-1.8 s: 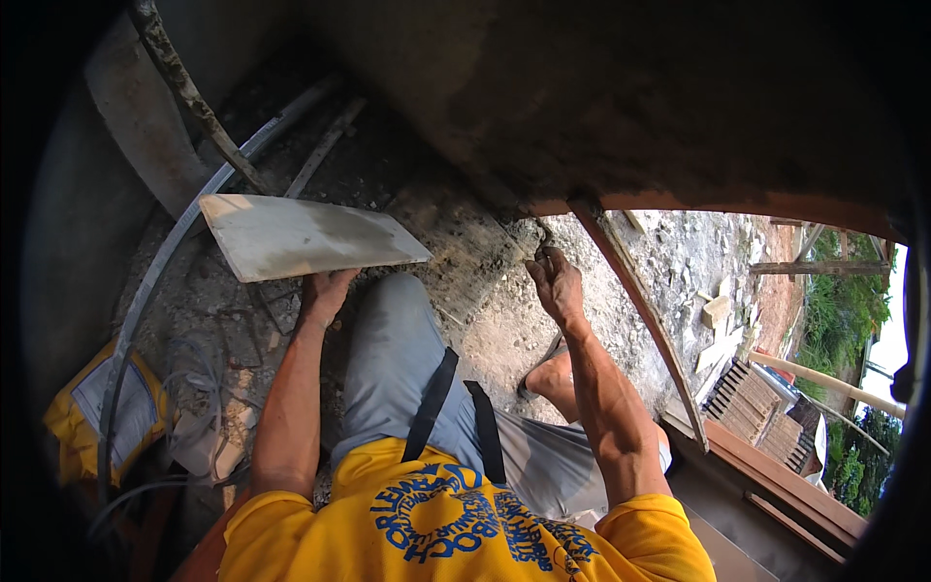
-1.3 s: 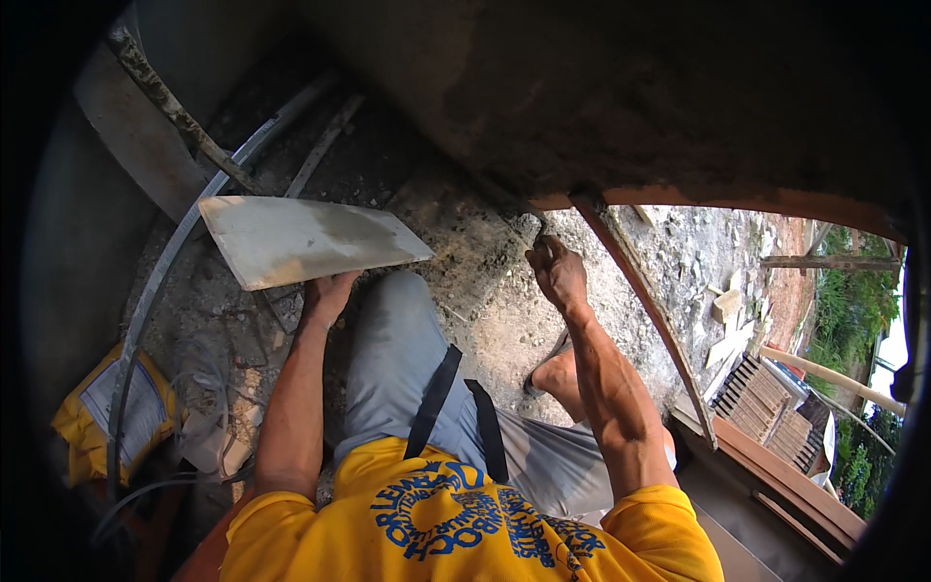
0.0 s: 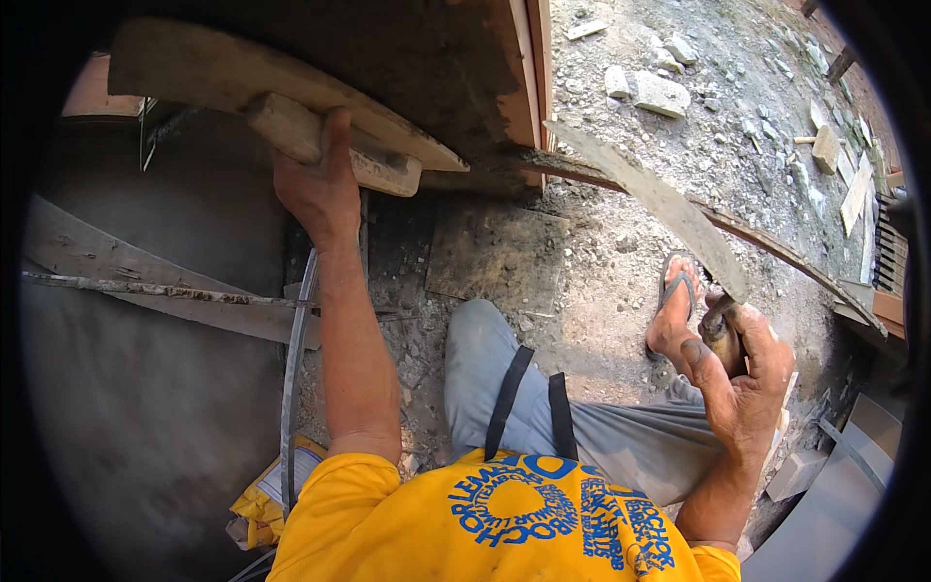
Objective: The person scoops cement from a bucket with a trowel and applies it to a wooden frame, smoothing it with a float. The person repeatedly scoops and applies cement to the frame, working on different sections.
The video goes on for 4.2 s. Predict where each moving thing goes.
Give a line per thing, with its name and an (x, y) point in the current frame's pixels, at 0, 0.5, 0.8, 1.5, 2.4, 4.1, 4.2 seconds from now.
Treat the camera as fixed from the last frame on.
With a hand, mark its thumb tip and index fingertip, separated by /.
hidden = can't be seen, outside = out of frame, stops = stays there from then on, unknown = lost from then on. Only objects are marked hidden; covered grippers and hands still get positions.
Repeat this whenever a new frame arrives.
rectangular plastering float: (291, 102) (318, 93) (356, 119) (414, 159) (400, 136) (374, 282) (377, 279)
pointed trowel with wooden handle: (676, 230) (687, 211) (682, 243) (691, 247) (669, 235) (701, 451) (700, 442)
left hand: (348, 115)/(312, 113) (412, 139)/(366, 131) (428, 144)/(386, 137) (469, 181)/(436, 167) (458, 168)/(425, 160) (400, 281)/(380, 286) (402, 280)/(381, 286)
right hand: (695, 350)/(715, 308) (711, 339)/(733, 304) (709, 359)/(733, 322) (711, 362)/(736, 321) (690, 343)/(716, 302) (712, 468)/(709, 470) (712, 459)/(708, 462)

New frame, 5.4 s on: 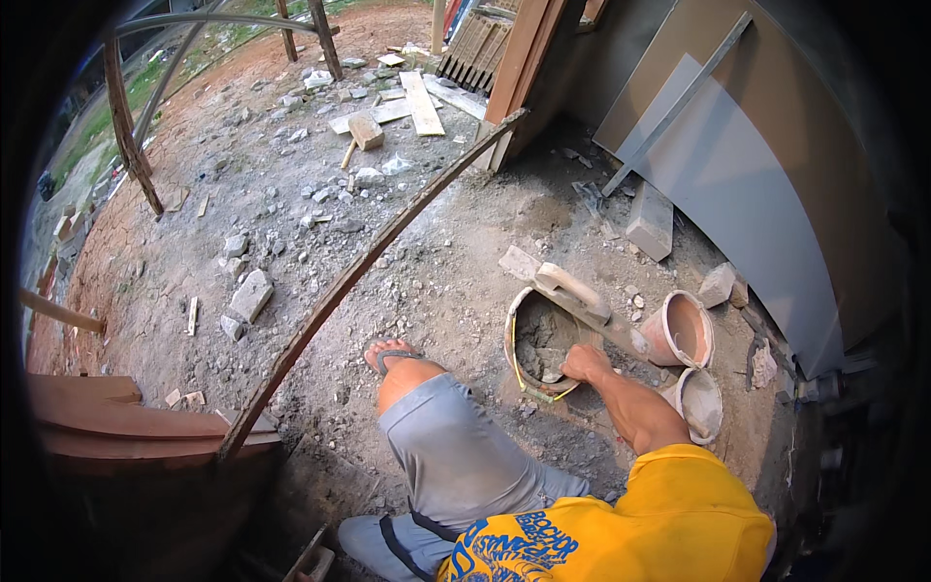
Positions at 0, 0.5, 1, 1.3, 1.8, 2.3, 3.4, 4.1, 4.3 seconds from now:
rectangular plastering float: (310, 560) (307, 563) (299, 577) outside outside outside outside outside outside
pointed trowel with wooden handle: (553, 361) (558, 358) (564, 348) (581, 351) (558, 364) (570, 350) (270, 488) (270, 479) (259, 474)
left hand: (302, 572)/outside (295, 569)/outside (294, 575)/outside (292, 578)/outside (298, 581)/outside (302, 581)/outside (337, 565)/(328, 575) (315, 580)/outside (320, 575)/(317, 580)
right hand: (573, 361)/(580, 362) (585, 368)/(592, 363) (587, 355)/(597, 351) (611, 345)/(614, 342) (577, 371)/(587, 371) (587, 360)/(591, 372) (269, 468)/(281, 459) (283, 461)/(286, 446) (270, 456)/(273, 442)

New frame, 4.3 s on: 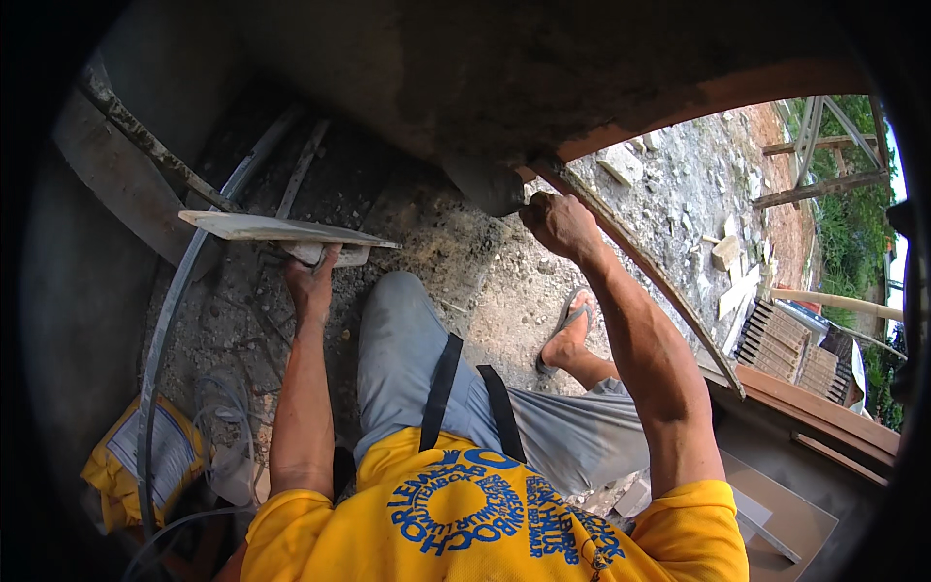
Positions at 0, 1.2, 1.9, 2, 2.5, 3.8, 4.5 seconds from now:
rectangular plastering float: (291, 233) (289, 242) (292, 214) (291, 208) (283, 212) (309, 237) (298, 234)
pointed trowel with wooden handle: (490, 186) (516, 182) (694, 396) (621, 455) (582, 447) (512, 391) (531, 203)
left hand: (334, 247)/(317, 237) (325, 249)/(308, 241) (316, 224)/(299, 219) (311, 214)/(284, 213) (303, 210)/(271, 216) (353, 252)/(335, 246) (344, 248)/(328, 241)
right hand: (526, 212)/(536, 214) (573, 213)/(582, 232) (683, 441)/(686, 441) (627, 485)/(625, 491) (583, 465)/(578, 475) (607, 418)/(611, 396) (583, 243)/(594, 237)

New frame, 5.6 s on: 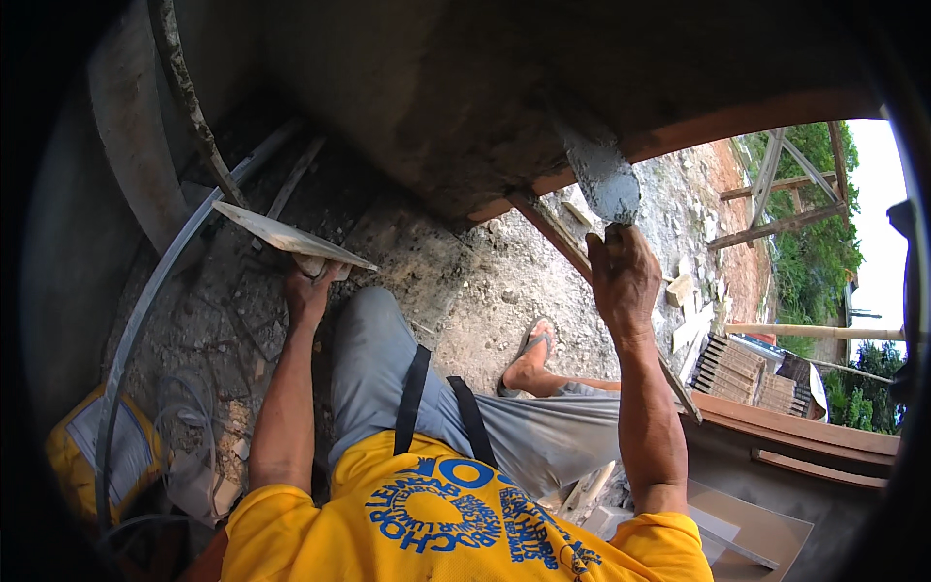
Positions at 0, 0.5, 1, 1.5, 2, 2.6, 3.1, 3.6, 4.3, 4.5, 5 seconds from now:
rectangular plastering float: (295, 240) (289, 244) (283, 244) (289, 244) (289, 242) (288, 239) (292, 244) (287, 244) (445, 124) (448, 111) (539, 61)
pointed trowel with wooden handle: (599, 172) (502, 199) (524, 190) (519, 185) (513, 202) (581, 130) (557, 161) (546, 170) (731, 283) (716, 290) (704, 290)
left hand: (337, 265)/(320, 257) (334, 264)/(319, 258) (329, 261)/(313, 255) (334, 264)/(320, 256) (333, 263)/(318, 258) (330, 258)/(314, 251) (336, 264)/(315, 255) (330, 263)/(315, 259) (463, 178)/(436, 164) (467, 167)/(437, 149) (559, 102)/(526, 72)
right hand: (591, 240)/(608, 242) (501, 252)/(517, 254) (521, 240)/(531, 242) (515, 233)/(526, 234) (515, 248)/(530, 246) (593, 204)/(595, 215) (563, 217)/(540, 233) (555, 219)/(556, 243) (701, 333)/(680, 330) (689, 337)/(669, 334) (679, 341)/(663, 342)

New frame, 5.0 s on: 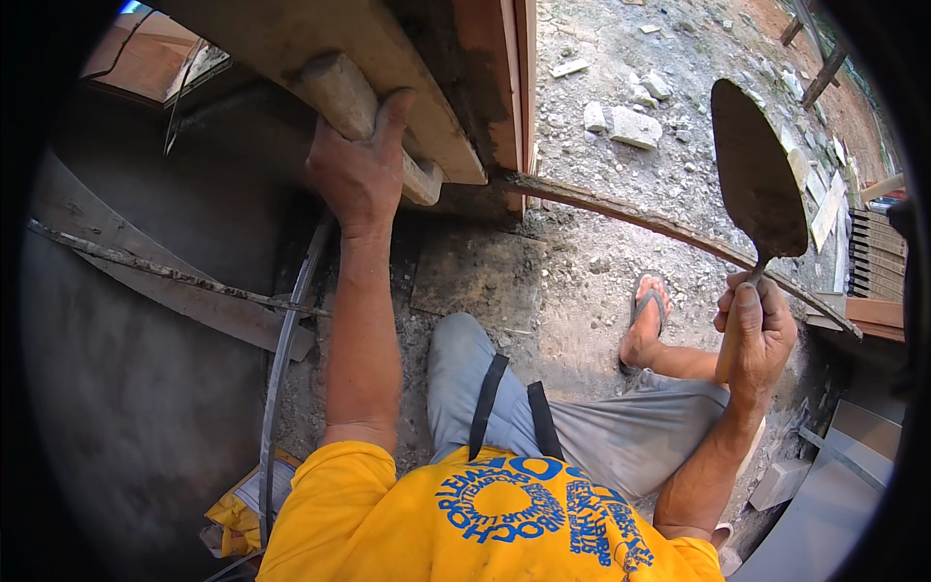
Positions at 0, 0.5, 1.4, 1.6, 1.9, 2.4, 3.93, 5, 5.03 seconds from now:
rectangular plastering float: (356, 87) (363, 90) (421, 169) (394, 129) (359, 64) (364, 63) (353, 287) (381, 307) (381, 307)
pointed trowel with wooden handle: (759, 182) (757, 190) (736, 197) (726, 192) (713, 183) (692, 180) (842, 300) hidden hidden
left hand: (405, 98)/(366, 100) (426, 113)/(389, 110) (471, 196)/(446, 190) (458, 175)/(430, 169) (413, 77)/(376, 82) outside/(301, 12) (396, 283)/(369, 278) (419, 310)/(400, 301) (420, 311)/(401, 301)
right hand: (746, 282)/(730, 286) (745, 292)/(732, 294) (733, 299)/(728, 301) (730, 290)/(722, 297) (718, 282)/(714, 294) (701, 280)/(699, 287) (815, 371)/(804, 359) unknown

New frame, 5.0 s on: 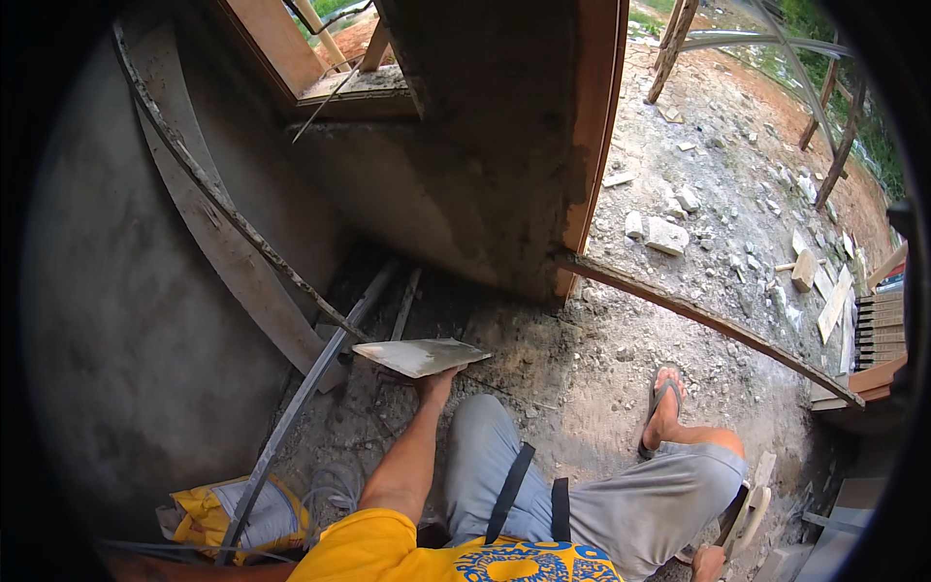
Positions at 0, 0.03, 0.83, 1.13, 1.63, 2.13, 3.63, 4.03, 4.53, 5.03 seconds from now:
rectangular plastering float: (422, 356) (422, 356) (401, 347) (399, 337) (401, 337) (394, 339) (386, 361) (388, 352) stops
pointed trowel with wooden handle: hidden hidden (692, 547) (699, 528) (689, 533) (709, 530) (566, 313) (549, 284) (552, 278) (557, 354)
left hand: (458, 366)/(440, 356) (459, 367)/(441, 356) (438, 357)/(414, 348) (425, 342)/(420, 336) (423, 345)/(416, 337) (423, 352)/(417, 345) (432, 366)/(418, 352) (435, 359)/(417, 348) stops

